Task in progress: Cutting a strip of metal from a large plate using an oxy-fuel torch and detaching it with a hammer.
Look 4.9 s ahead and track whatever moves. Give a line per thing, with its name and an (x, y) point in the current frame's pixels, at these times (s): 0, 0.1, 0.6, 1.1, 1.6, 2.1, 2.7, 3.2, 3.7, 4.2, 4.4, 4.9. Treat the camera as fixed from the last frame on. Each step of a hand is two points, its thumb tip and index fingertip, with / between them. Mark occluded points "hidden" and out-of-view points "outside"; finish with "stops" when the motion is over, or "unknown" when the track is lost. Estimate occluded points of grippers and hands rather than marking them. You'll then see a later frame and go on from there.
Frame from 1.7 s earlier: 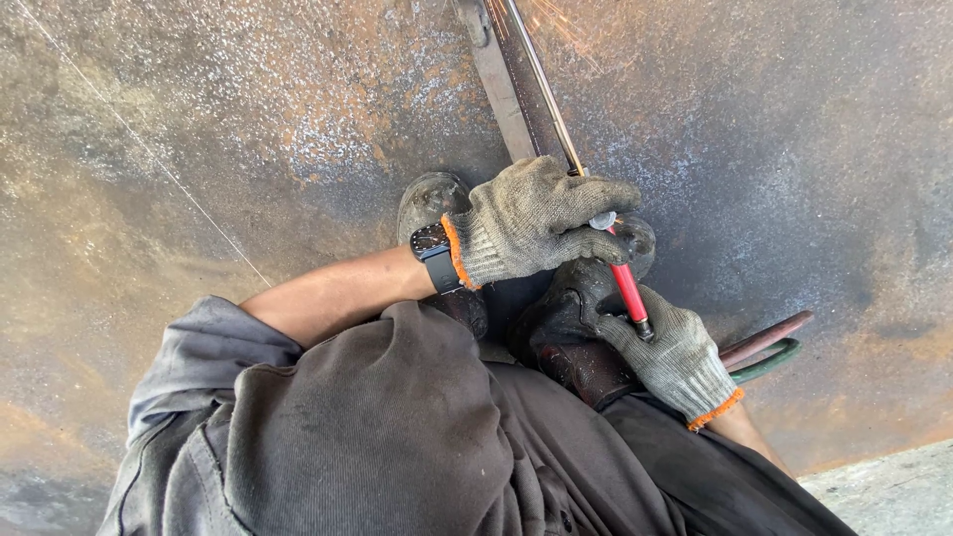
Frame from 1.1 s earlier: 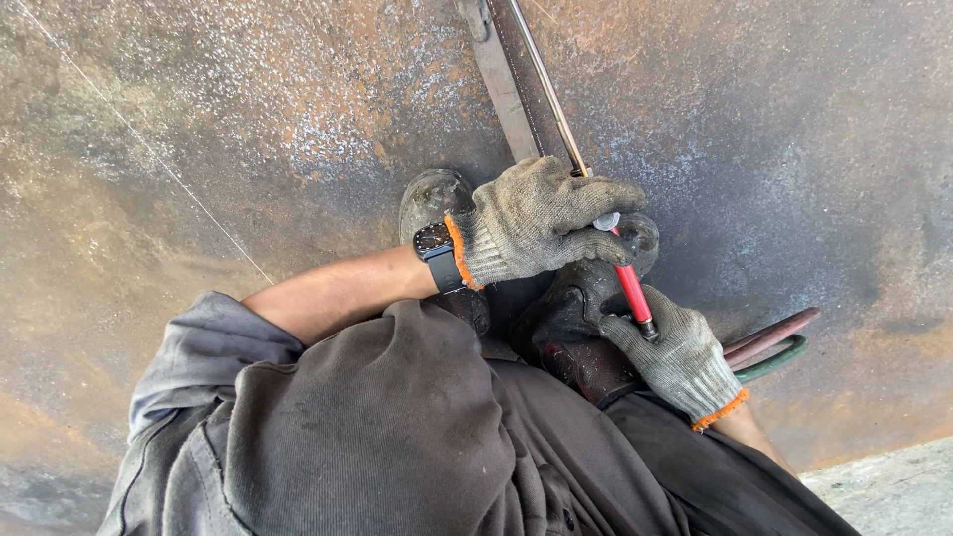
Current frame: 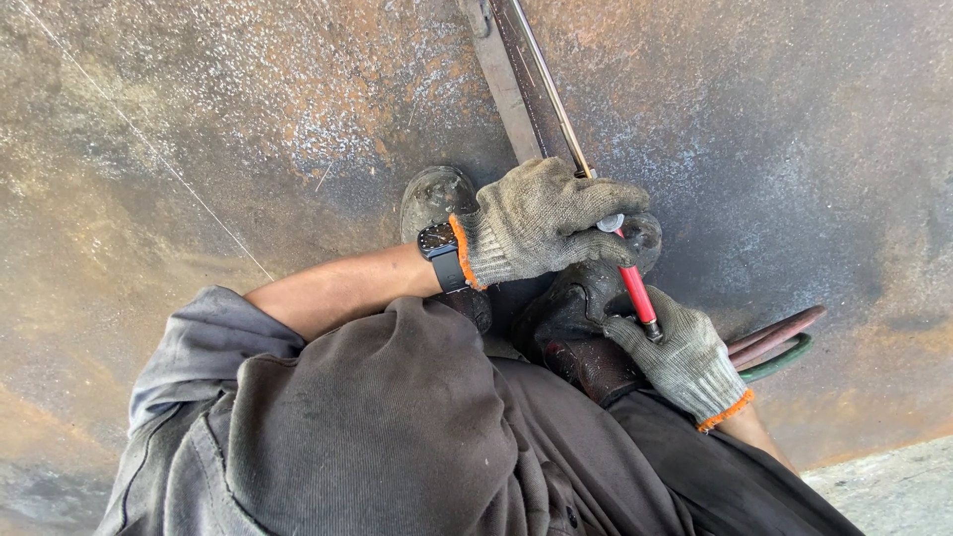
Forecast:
red-handled oxy-fuel cutting torch: (610, 223) (610, 222) (610, 226) (610, 230) (611, 230) (613, 232) (615, 235) (614, 237) (614, 239) stops
left hand: (622, 257)/(640, 195) (623, 260)/(640, 199) (621, 259)/(639, 202) (619, 264)/(642, 205) (621, 268)/(643, 210) (624, 272)/(647, 212) (620, 272)/(649, 215) (623, 278)/(653, 217) (622, 280)/(652, 218) (625, 284)/(654, 221) stops

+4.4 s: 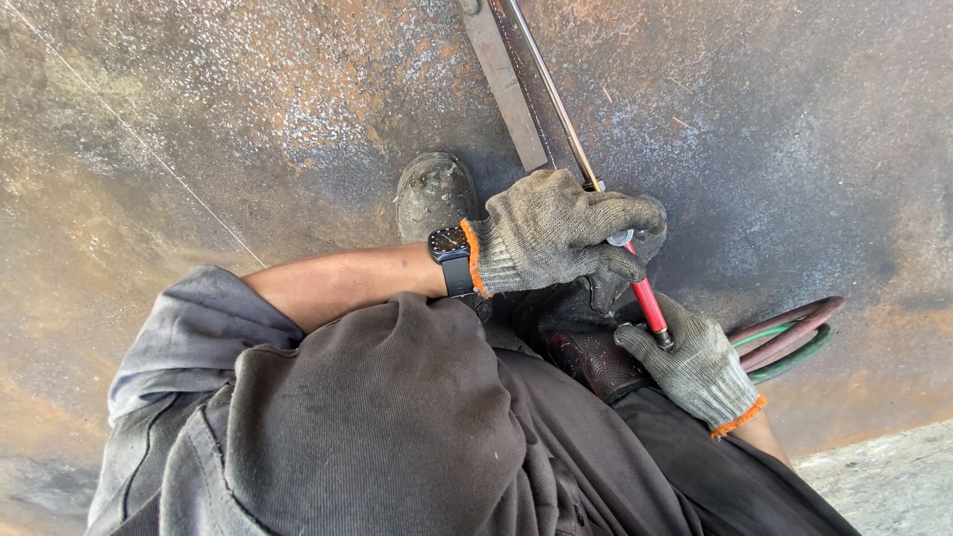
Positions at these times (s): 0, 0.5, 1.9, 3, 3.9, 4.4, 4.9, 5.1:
red-handled oxy-fuel cutting torch: (619, 237) (621, 242) (718, 278) (667, 90) (645, 90) (649, 94) stops
left hand: (629, 277)/(657, 216) (632, 283)/(659, 219) (650, 272)/(702, 248) (686, 118)/(741, 32) (673, 106)/(702, 24) (673, 118)/(708, 35) (670, 123)/(705, 44) (669, 122)/(701, 48)
right hand: (617, 335)/(637, 310) (621, 338)/(640, 315) (684, 364)/(701, 325) (633, 237)/(646, 220) (624, 238)/(637, 224) (625, 243)/(640, 227) stops

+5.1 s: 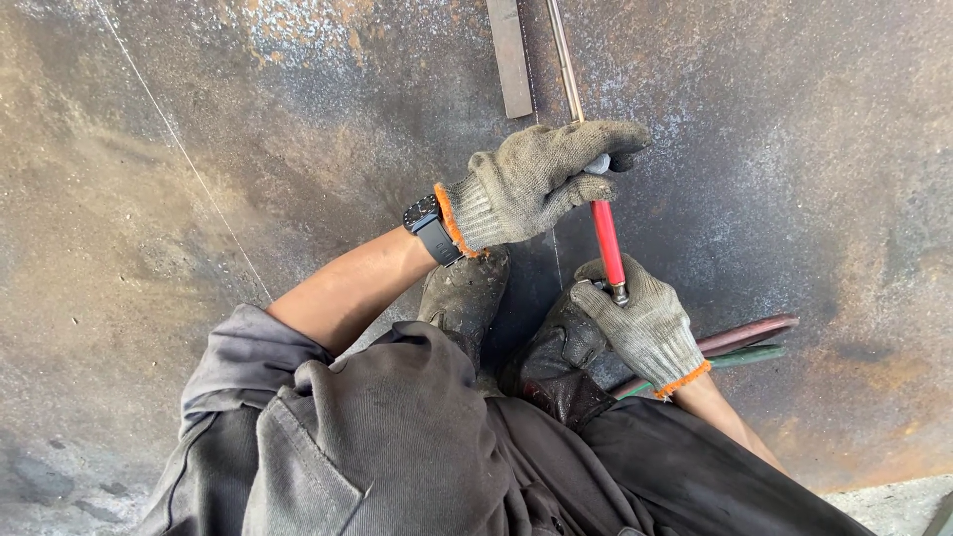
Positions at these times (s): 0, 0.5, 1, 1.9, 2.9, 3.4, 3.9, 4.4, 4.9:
left hand: (612, 191)/(639, 133) (607, 195)/(637, 135) (607, 193)/(637, 134) (606, 199)/(633, 144) (610, 213)/(625, 156) (609, 221)/(626, 158) stops

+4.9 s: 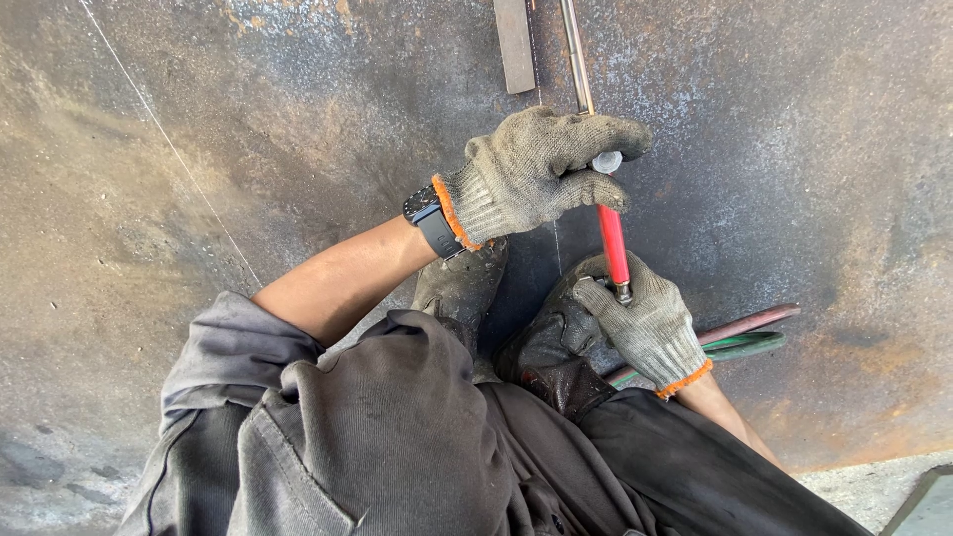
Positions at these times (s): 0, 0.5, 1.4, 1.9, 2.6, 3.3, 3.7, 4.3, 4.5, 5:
red-handled oxy-fuel cutting torch: (605, 161) (603, 166) (604, 171) (605, 173) (603, 178) (607, 182) (609, 187) stops
left hand: (617, 208)/(638, 138) (618, 211)/(639, 142) (618, 213)/(636, 144) (619, 218)/(636, 148) (618, 217)/(634, 154) (619, 227)/(637, 158) (623, 225)/(640, 164) (624, 230)/(642, 164) stops
right hand: (576, 287)/(594, 269) (577, 290)/(599, 273) (578, 291)/(604, 267) (581, 293)/(602, 272) (581, 297)/(610, 262) (582, 303)/(608, 271) (584, 306)/(612, 276) (585, 307)/(613, 273) (588, 306)/(615, 284) (586, 313)/(619, 279)

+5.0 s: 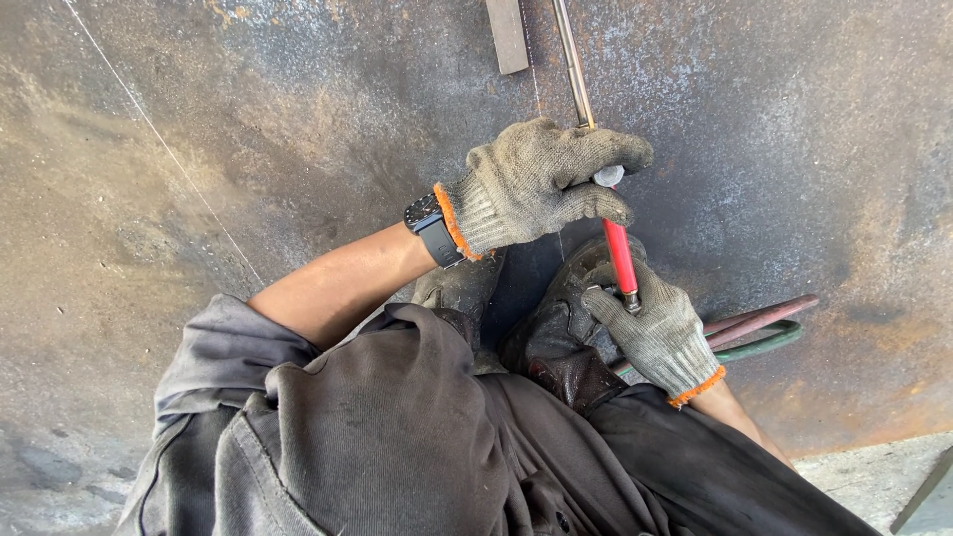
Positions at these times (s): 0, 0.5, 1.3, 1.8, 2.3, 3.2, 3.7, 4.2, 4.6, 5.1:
red-handled oxy-fuel cutting torch: (608, 176) (608, 177) (610, 183) (611, 187) (611, 191) (611, 196) (611, 199) stops
left hand: (622, 223)/(638, 152) (621, 223)/(637, 155) (623, 226)/(640, 159) (624, 227)/(645, 162) (624, 233)/(643, 166) (625, 239)/(646, 169) (626, 237)/(642, 172) (624, 242)/(642, 176) stops
right hand: (585, 299)/(619, 261) (589, 299)/(615, 276) (589, 302)/(615, 283) (592, 307)/(616, 283) (593, 309)/(616, 282) (595, 312)/(619, 289) (595, 313)/(620, 293) stops

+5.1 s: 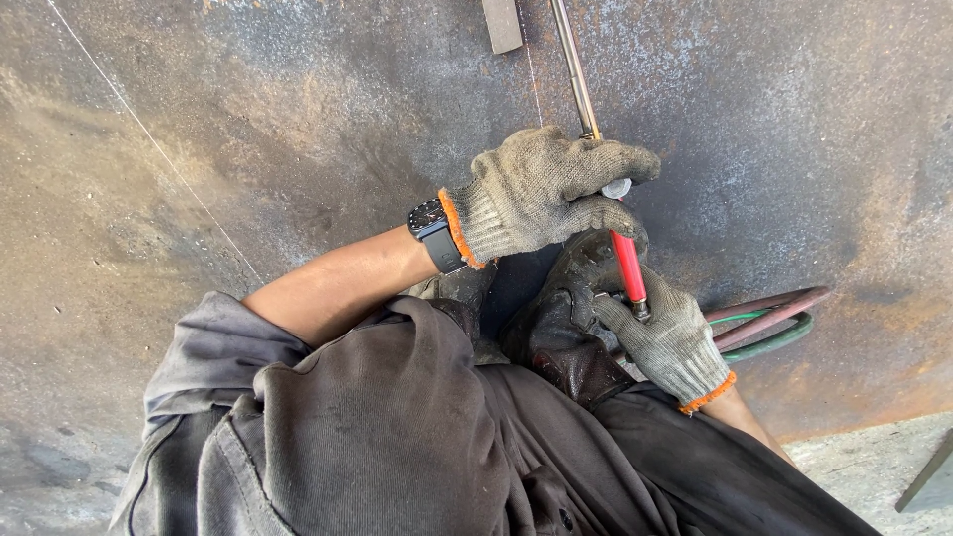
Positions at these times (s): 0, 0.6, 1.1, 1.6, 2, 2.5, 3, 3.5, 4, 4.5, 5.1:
red-handled oxy-fuel cutting torch: (615, 188) (619, 189) (619, 193) (618, 196) (616, 196) (615, 196) (615, 199) (617, 201) stops
right hand: (596, 303)/(619, 281) (598, 306)/(621, 282) (598, 306)/(623, 289) (598, 308)/(619, 289) (599, 310)/(619, 297) (597, 314)/(619, 304) (590, 314)/(608, 292) (591, 315)/(614, 301) stops

